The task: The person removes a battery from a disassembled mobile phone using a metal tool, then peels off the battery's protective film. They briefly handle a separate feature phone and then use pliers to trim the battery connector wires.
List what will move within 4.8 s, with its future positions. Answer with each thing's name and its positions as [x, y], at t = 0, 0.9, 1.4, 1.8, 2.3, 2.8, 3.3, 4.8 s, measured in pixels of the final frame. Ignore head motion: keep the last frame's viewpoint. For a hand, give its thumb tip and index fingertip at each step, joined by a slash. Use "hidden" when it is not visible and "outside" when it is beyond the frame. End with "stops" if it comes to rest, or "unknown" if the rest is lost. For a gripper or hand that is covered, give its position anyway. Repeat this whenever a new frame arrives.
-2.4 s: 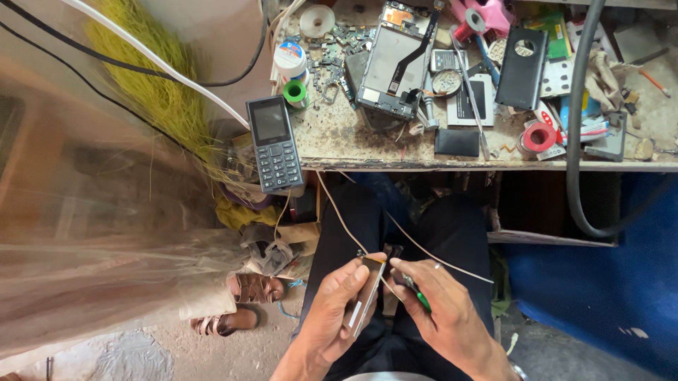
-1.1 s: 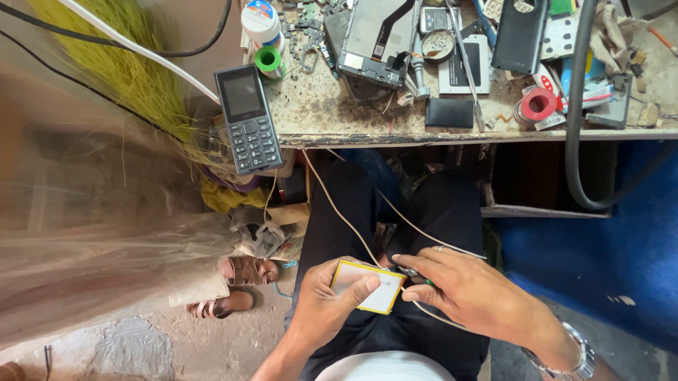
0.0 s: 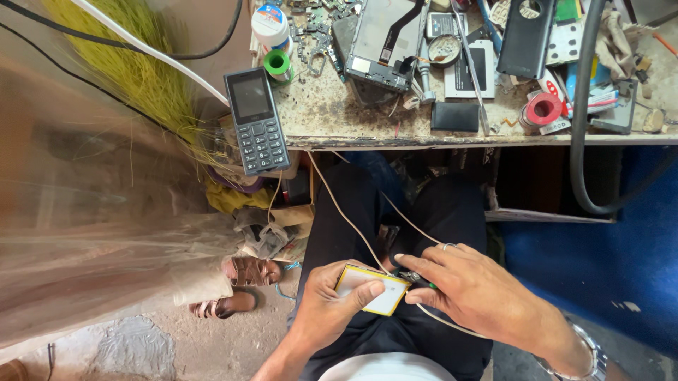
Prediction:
flat phone battery with yellow edge: [372, 290] [370, 290] [369, 289] [366, 288] [371, 280] [372, 279] [377, 280] [371, 273]
green-handled cutting pliers: [421, 280] [428, 278] [424, 279] [423, 270] [433, 281] [422, 303] [420, 276] [425, 270]
thin off-white cable: [381, 267] [378, 263] [379, 262] [378, 263] [392, 279] [366, 239] [406, 295] [403, 290]
left hand: [381, 287]/[380, 281] [377, 284]/[377, 279] [378, 282]/[379, 277] [378, 282]/[381, 273] [368, 288]/[371, 271] [375, 296]/[377, 279] [387, 292]/[387, 276] [365, 261]/[371, 243]
right hand: [410, 301]/[402, 259] [414, 295]/[412, 254] [408, 296]/[407, 253] [398, 291]/[399, 242] [405, 288]/[394, 258] [405, 294]/[384, 279] [405, 263]/[387, 247] [413, 256]/[399, 243]

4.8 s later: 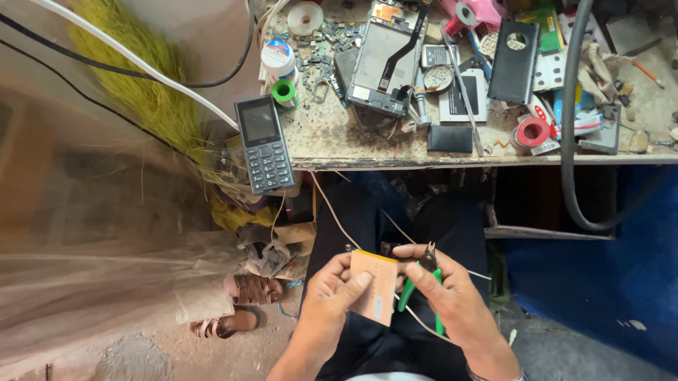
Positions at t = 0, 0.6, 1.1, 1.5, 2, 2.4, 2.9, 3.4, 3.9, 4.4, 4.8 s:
flat phone battery with yellow edge: [372, 287] [365, 284] [365, 283] [366, 287] [365, 286] [364, 286] [366, 286] [366, 285] [363, 282] stops
green-handled cutting pliers: [424, 284] [416, 295] [414, 291] [415, 292] [415, 291] [416, 292] [417, 292] [416, 292] [414, 292] [406, 333] [416, 306]
thin off-white cable: [403, 304] [386, 288] [406, 307] [407, 309] [391, 286] [390, 284] [389, 284] [389, 284] [388, 280] [387, 286] [388, 288]
left hand: [365, 275]/[371, 257] [372, 275]/[365, 249] [376, 278]/[360, 257] [374, 278]/[358, 265] [373, 274]/[358, 263] [370, 274]/[361, 262] [369, 272]/[365, 261] [369, 272]/[365, 261] [366, 271]/[358, 260] [360, 269]/[351, 256] [365, 272]/[351, 257]
right hand: [412, 270]/[399, 257] [399, 289]/[387, 285] [398, 281]/[390, 282] [398, 281]/[391, 281] [397, 284]/[388, 277] [397, 286]/[387, 279] [397, 287]/[387, 278] [396, 287]/[386, 279] [400, 283]/[385, 275] [405, 343]/[386, 314] [405, 320]/[403, 281]

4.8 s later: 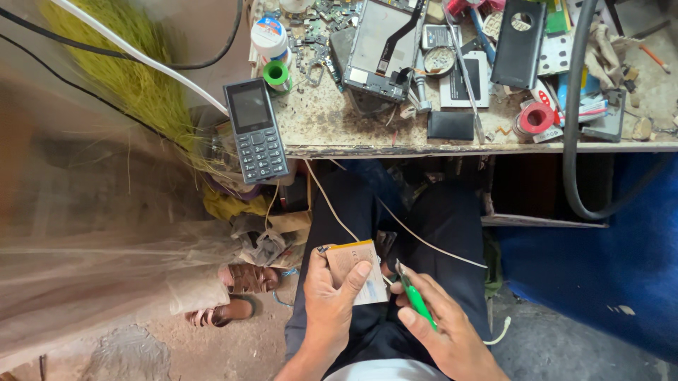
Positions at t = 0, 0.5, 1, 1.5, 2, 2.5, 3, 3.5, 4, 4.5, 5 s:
green-handled cutting pliers: [415, 297] [405, 301] [404, 302] [400, 302] [394, 306] [391, 309] [401, 311] [394, 312] [392, 313] [403, 312] [402, 308]
thin off-white cable: [387, 280] [383, 276] [382, 274] [379, 264] [373, 261] [373, 261] [373, 263] [373, 263] [375, 263] [373, 262] [365, 250]
left hand: [364, 265]/[349, 249] [363, 269]/[346, 259] [362, 270]/[343, 259] [363, 271]/[343, 260] [366, 273]/[353, 261] [367, 275]/[352, 267] [367, 276]/[355, 267] [369, 278]/[354, 266] [369, 279]/[355, 270] [365, 276]/[359, 264] [371, 272]/[361, 264]
right hand: [404, 313]/[401, 272] [387, 316]/[386, 271] [384, 315]/[389, 267] [383, 312]/[391, 265] [379, 314]/[389, 269] [380, 315]/[391, 270] [385, 323]/[387, 273] [384, 317]/[391, 274] [383, 320]/[391, 273] [390, 329]/[387, 282] [393, 315]/[398, 275]

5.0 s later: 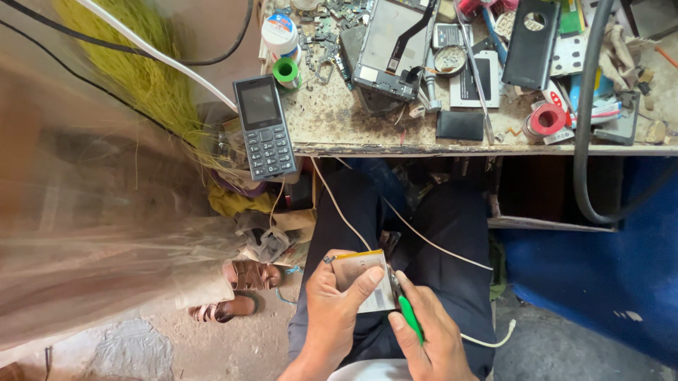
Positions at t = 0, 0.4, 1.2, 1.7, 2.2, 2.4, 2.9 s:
flat phone battery with yellow edge: [363, 282] [363, 281] [355, 279] [386, 301] [384, 288] stops
green-handled cutting pliers: [406, 308] [405, 303] [427, 292] [427, 271] [431, 266] stops
thin off-white cable: [370, 249] [370, 250] [385, 277] [375, 258] [377, 262] stops
left hand: [376, 271]/[365, 263] [377, 273]/[365, 265] [362, 266]/[365, 254] [384, 279]/[392, 257] [383, 283]/[389, 274] stops
right hand: [397, 315]/[402, 275] [397, 311]/[404, 276] [409, 297]/[414, 264] [405, 289]/[404, 254] [407, 280]/[409, 249] stops

